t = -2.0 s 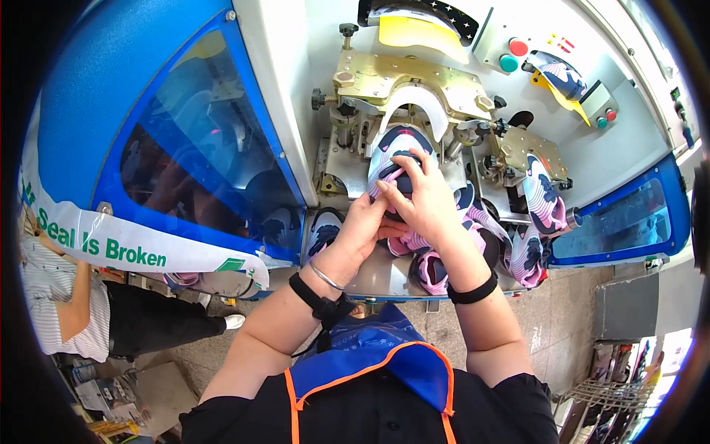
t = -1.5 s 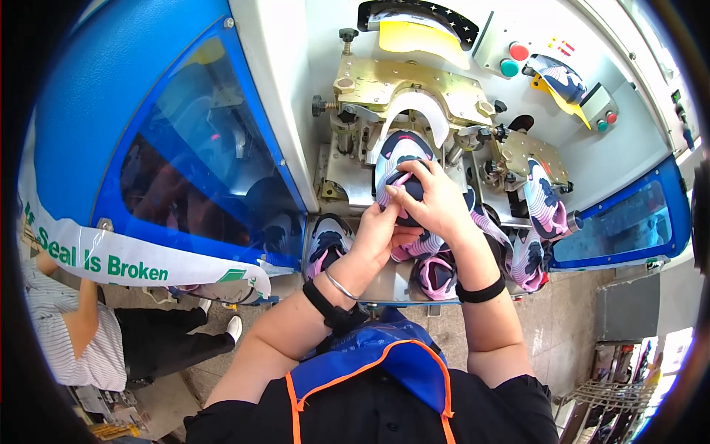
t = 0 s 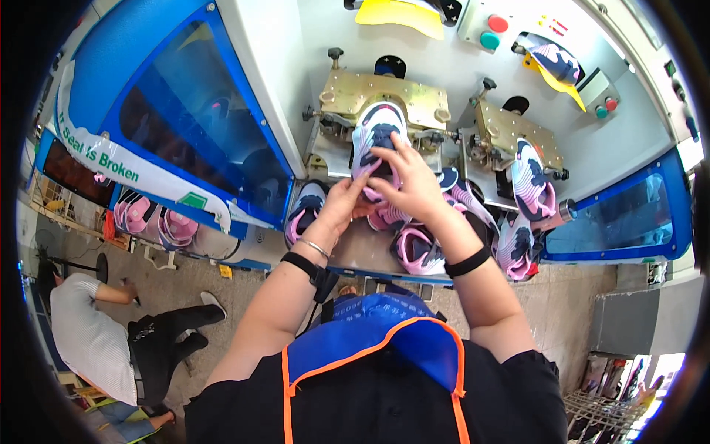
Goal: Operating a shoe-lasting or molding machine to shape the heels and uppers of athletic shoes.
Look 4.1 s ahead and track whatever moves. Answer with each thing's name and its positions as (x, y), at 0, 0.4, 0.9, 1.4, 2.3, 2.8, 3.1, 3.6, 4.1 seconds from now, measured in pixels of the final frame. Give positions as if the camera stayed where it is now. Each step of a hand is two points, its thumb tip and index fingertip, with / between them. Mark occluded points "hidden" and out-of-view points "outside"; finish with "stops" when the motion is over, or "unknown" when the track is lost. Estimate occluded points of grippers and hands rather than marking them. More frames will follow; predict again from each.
navy and pink shoe upper: (446, 181) (440, 201) (433, 228) (449, 76) (409, 2) stops
left hand: (362, 173)/(371, 183) (378, 209)/(381, 206) (421, 206)/(437, 203) (355, 153)/(392, 133) (322, 211)/(349, 211) (408, 222)/(421, 233) (439, 239)/(443, 250) (434, 298)/(449, 276) (423, 286)/(432, 267)
right hand: (381, 181)/(387, 153) (411, 225)/(396, 207) (455, 271)/(446, 273) (457, 166)/(474, 151) (452, 68)/(486, 50) (556, 226)/(558, 225) (573, 294)/(566, 295) (451, 359)/(449, 361) (424, 315)/(424, 308)

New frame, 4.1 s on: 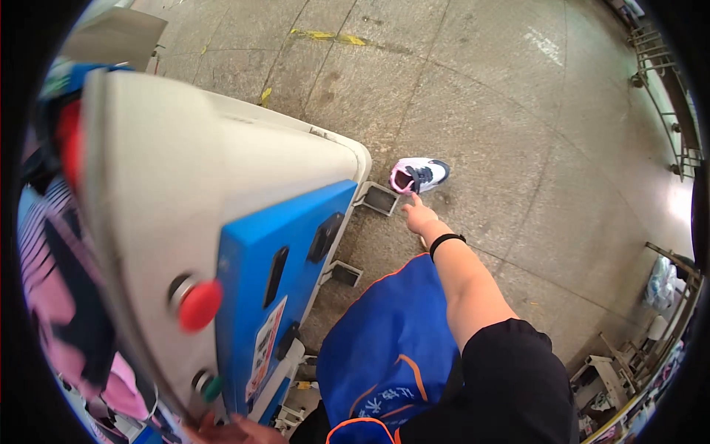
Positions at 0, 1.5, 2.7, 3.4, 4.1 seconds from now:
navy and pink shoe upper: (419, 175) (495, 261) hidden hidden hidden
left hand: (232, 414)/(182, 422) (262, 411)/(203, 404) outside unknown
right hand: (413, 221)/(404, 210) (496, 273)/(511, 250) unknown

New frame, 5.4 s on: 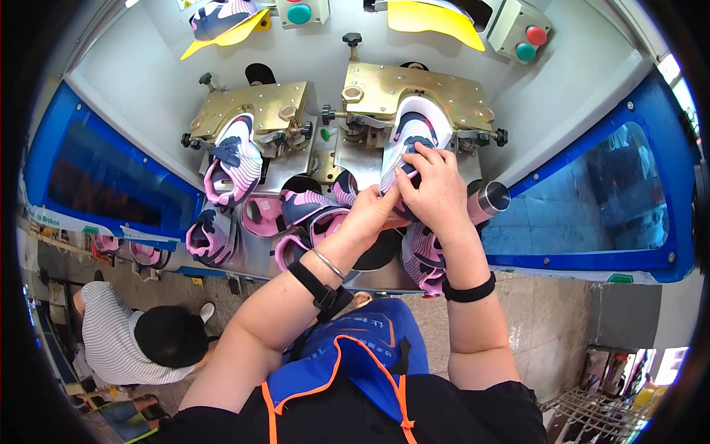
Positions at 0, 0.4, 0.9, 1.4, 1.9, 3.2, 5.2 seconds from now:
navy and pink shoe upper: (413, 147) (413, 148) (411, 155) (419, 165) stops
navy and pink shoe upper: (322, 216) (322, 216) (322, 216) (322, 212) (317, 199) (431, 5) (431, 5)
navy and pink shoe upper: (345, 186) (345, 186) (345, 186) (345, 186) (345, 186) (345, 186) (355, 204)
left hand: (397, 177)/(403, 193) (398, 188)/(399, 206) (400, 203)/(403, 219) (302, 254)/(311, 276) (279, 203)/(306, 191) (215, 257)/(227, 260) (288, 281)/(276, 271)
right hand: (399, 174)/(409, 158) (404, 178)/(408, 160) (407, 184)/(410, 162) (319, 222)/(333, 225) (360, 284)/(377, 259) (493, 69)/(525, 54) (351, 217)/(361, 195)

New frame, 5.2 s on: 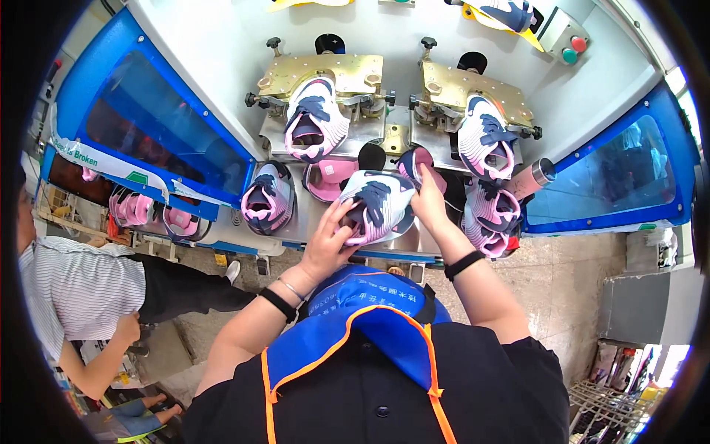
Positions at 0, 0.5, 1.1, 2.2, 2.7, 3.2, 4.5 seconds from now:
navy and pink shoe upper: (315, 119) (315, 119) (312, 121) (255, 194) stops
navy and pink shoe upper: outside outside outside outside outside (287, 122) (307, 110)
navy and pink shoe upper: (422, 172) (410, 198) (393, 160) (338, 189) (272, 191) (273, 235) (304, 193)
navy and pink shoe upper: (375, 206) (367, 222) (393, 203) stops
left hand: (356, 245)/(348, 234) (354, 239)/(360, 227) (327, 163)/(303, 149) (295, 223)/(281, 188) (306, 199)/(309, 186) (277, 180)/(300, 173) (298, 137)/(316, 155)
right hand: (413, 186)/(422, 166) (440, 228)/(434, 221) (409, 197)/(407, 188) (388, 220)/(401, 200) (296, 41)/(299, 20) (295, 185)/(295, 170) (304, 127)/(303, 105)

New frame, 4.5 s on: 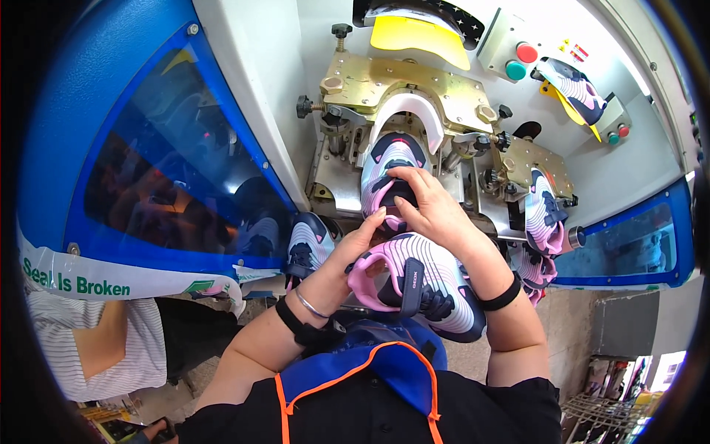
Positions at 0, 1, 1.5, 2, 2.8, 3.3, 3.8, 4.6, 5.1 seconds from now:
navy and pink shoe upper: (419, 286) (416, 284) (397, 279) (376, 238) (338, 296) (399, 203) (434, 25) stops
left hand: (382, 206)/(399, 226) (374, 216)/(391, 229) (374, 233)/(395, 225) (303, 244)/(347, 229) (271, 315)/(285, 281) (280, 272)/(257, 223) (298, 269)/(307, 259) (337, 289)/(350, 289) (399, 302)/(397, 315)
right hand: (400, 201)/(396, 172) (405, 216)/(396, 188) (401, 214)/(393, 184) (402, 280)/(395, 268) (342, 336)/(326, 343) (465, 267)/(454, 264) (440, 29)/(449, 22) (492, 141)/(492, 135) (466, 313)/(462, 326)

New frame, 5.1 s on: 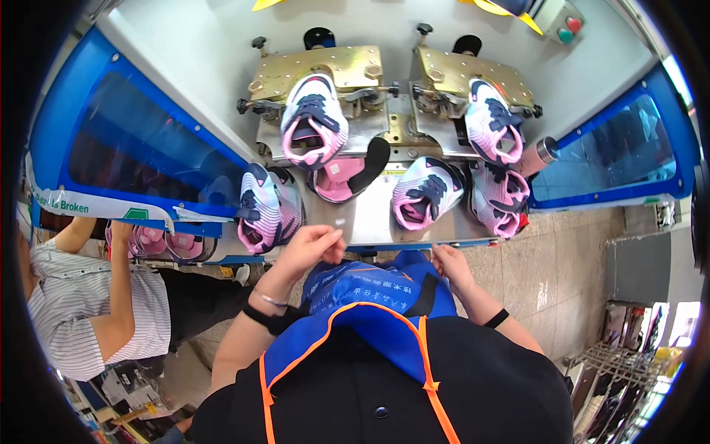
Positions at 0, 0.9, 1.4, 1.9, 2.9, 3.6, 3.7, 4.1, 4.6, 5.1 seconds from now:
navy and pink shoe upper: (493, 123) (493, 123) (493, 123) (477, 192) (468, 203) (508, 196) (508, 188) (505, 194) (505, 194) hidden
navy and pink shoe upper: (505, 6) (505, 6) (505, 6) (505, 6) (505, 6) (505, 6) (505, 6) (505, 6) (488, 5) (500, 143)
navy and pink shoe upper: (349, 174) (347, 173) (336, 202) (354, 197) (358, 192) stops
left hand: (339, 231)/(341, 246) (307, 181)/(287, 178) (335, 220)/(305, 215) (349, 246)/(347, 233) (431, 220)/(434, 193) (511, 195)/(486, 178) (510, 188)/(486, 171) (466, 219)/(457, 210) (423, 212)/(425, 209) (490, 175)/(486, 174)
right hand: (434, 245)/(432, 260) (426, 217)/(423, 222) (421, 221)/(422, 231) (472, 208)/(497, 195) (520, 194)/(522, 184) (529, 234)/(539, 225) (524, 221)/(537, 202) (528, 194)/(555, 174) (498, 25)/(505, 23) (490, 198)/(501, 193)

